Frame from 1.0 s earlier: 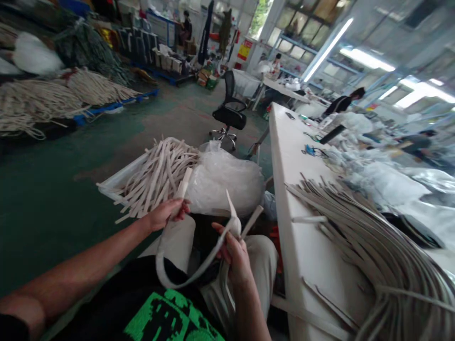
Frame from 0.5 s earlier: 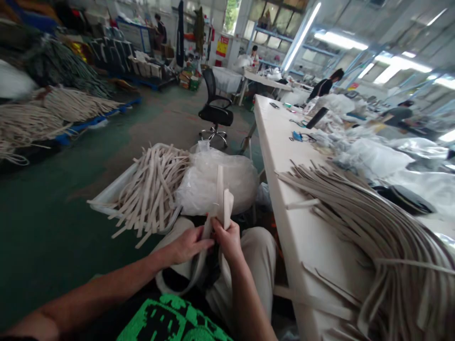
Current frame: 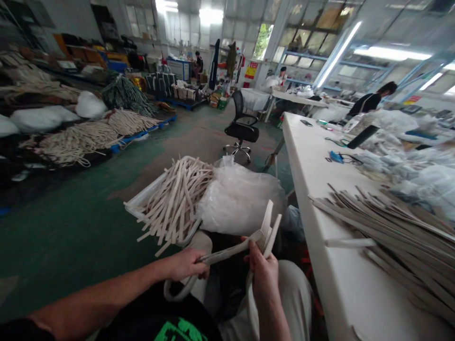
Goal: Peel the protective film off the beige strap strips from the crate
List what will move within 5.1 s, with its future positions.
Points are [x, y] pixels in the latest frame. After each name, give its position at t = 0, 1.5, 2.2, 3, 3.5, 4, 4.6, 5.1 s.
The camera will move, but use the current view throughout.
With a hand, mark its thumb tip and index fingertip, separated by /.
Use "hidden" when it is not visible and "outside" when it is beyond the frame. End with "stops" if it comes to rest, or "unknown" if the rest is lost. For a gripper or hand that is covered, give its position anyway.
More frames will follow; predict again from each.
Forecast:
bunch of beige strap strips: [262, 237] [254, 240] [218, 254] [214, 268] [215, 251] [223, 259] [222, 251] [218, 254]
clear plastic film sleeve: hidden [194, 221] [197, 251] [200, 277] [183, 243] [213, 251] [203, 253] [192, 274]
left hand: [205, 272]/[204, 277] [198, 221]/[194, 222] [197, 261]/[198, 269] [198, 300]/[195, 307] [183, 254]/[179, 262] [209, 256]/[214, 261] [204, 254]/[211, 260] [202, 261]/[206, 270]
right hand: [252, 238]/[246, 240] [245, 235]/[241, 241] [206, 243]/[203, 252] [204, 244]/[200, 251] [207, 244]/[210, 249] [216, 235]/[207, 246] [213, 235]/[201, 249] [200, 251]/[201, 249]

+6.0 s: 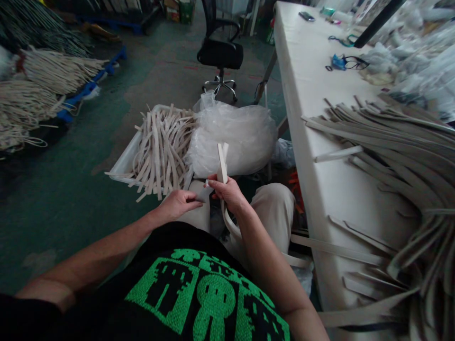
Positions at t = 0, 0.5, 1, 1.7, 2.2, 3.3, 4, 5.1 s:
bunch of beige strap strips: [225, 182] [220, 181] [205, 195] [198, 204] [202, 194] [203, 195] [203, 193] [197, 191]
clear plastic film sleeve: [201, 195] [196, 196] [168, 175] [167, 176] [162, 178] [170, 176] [165, 178] [164, 180]
left hand: [202, 206]/[199, 207] [200, 205]/[199, 207] [160, 167]/[161, 167] [171, 174]/[177, 177] [168, 176]/[173, 179] [166, 167]/[166, 171] [170, 171]/[170, 177] [182, 182]/[185, 188]
right hand: [209, 182]/[210, 179] [205, 179]/[206, 180] [197, 196]/[191, 207] [187, 208]/[188, 216] [194, 193]/[194, 199] [191, 195]/[204, 205] [198, 197]/[211, 206] [191, 195]/[200, 205]

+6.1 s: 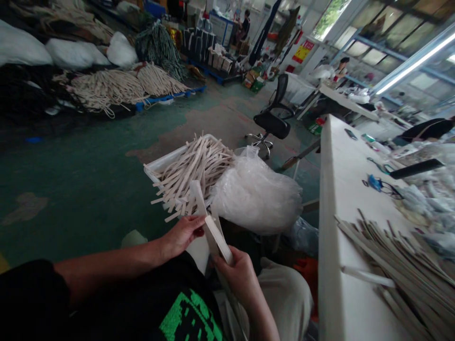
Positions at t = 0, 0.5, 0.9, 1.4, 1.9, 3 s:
bunch of beige strap strips: [219, 242] [223, 248] [222, 246] [225, 236] [227, 240] [258, 279]
clear plastic film sleeve: [195, 193] [190, 200] [199, 211] [211, 219] [215, 222] [207, 245]
left hand: [208, 219]/[208, 225] [209, 220]/[209, 225] [210, 221]/[209, 225] [218, 228]/[217, 232] [223, 235]/[218, 236] [189, 196]/[195, 196]
right hand: [213, 256]/[213, 261] [217, 254]/[217, 262] [216, 252]/[216, 260] [215, 248]/[214, 253] [215, 248]/[214, 250] [260, 290]/[247, 294]

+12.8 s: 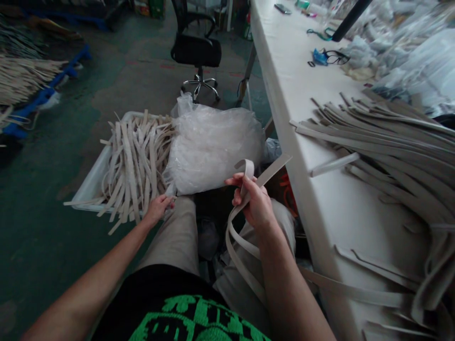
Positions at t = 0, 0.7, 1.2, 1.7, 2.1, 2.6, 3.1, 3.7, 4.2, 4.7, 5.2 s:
bunch of beige strap strips: [245, 194] [213, 212] [219, 200] [237, 191] [229, 190] [219, 235] [215, 283] [216, 246] [193, 246] [193, 239] [172, 244]
clear plastic film sleeve: [170, 192] [178, 225] [174, 229] [183, 219] [171, 230] [165, 216] [160, 215] [155, 211] [139, 220] [143, 232] [101, 256]
left hand: [175, 196]/[171, 204] [180, 244]/[178, 240] [173, 252]/[166, 247] [158, 271]/[157, 265] [155, 288]/[146, 298] [164, 206]/[167, 209] [172, 212]/[172, 211] [154, 198]/[154, 206] [165, 205]/[161, 213] [179, 225]/[179, 228] [152, 246]/[162, 243]
right hand: [241, 175]/[234, 178] [190, 196]/[198, 191] [195, 180]/[201, 177] [224, 159]/[231, 158] [215, 159]/[220, 160] [202, 217]/[198, 217] [201, 284]/[198, 278] [199, 242]/[196, 256] [196, 257]/[192, 262] [185, 241]/[184, 257] [169, 256]/[179, 272]

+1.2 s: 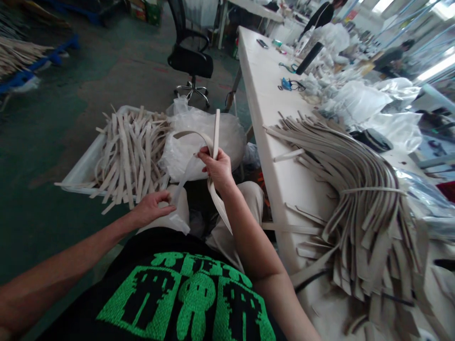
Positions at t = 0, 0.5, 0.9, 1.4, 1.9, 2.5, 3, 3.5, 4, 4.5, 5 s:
bunch of beige strap strips: [213, 169] [225, 168] [219, 167] [213, 190] [208, 225] [210, 201] [192, 204] [192, 198] [178, 198] [175, 205] [180, 197]
clear plastic film sleeve: [179, 189] [185, 184] [175, 192] [168, 186] [170, 178] [164, 177] [152, 182] [156, 189] [127, 200] [121, 171] [156, 183]
left hand: [176, 209]/[169, 208] [164, 221]/[161, 220] [160, 237]/[152, 244] [167, 179]/[170, 181] [180, 175]/[177, 178] [164, 168]/[163, 174] [172, 173]/[168, 180] [183, 186]/[182, 190] [167, 194]/[170, 198] [161, 195]/[162, 198] [172, 194]/[176, 201]
right hand: [198, 153]/[201, 152] [217, 144]/[222, 145] [211, 143]/[214, 146] [202, 175]/[197, 181] [198, 225]/[194, 229] [198, 197]/[194, 210] [193, 212]/[190, 217] [187, 198]/[184, 213] [176, 204]/[181, 220] [177, 209]/[184, 221] [181, 203]/[185, 217]

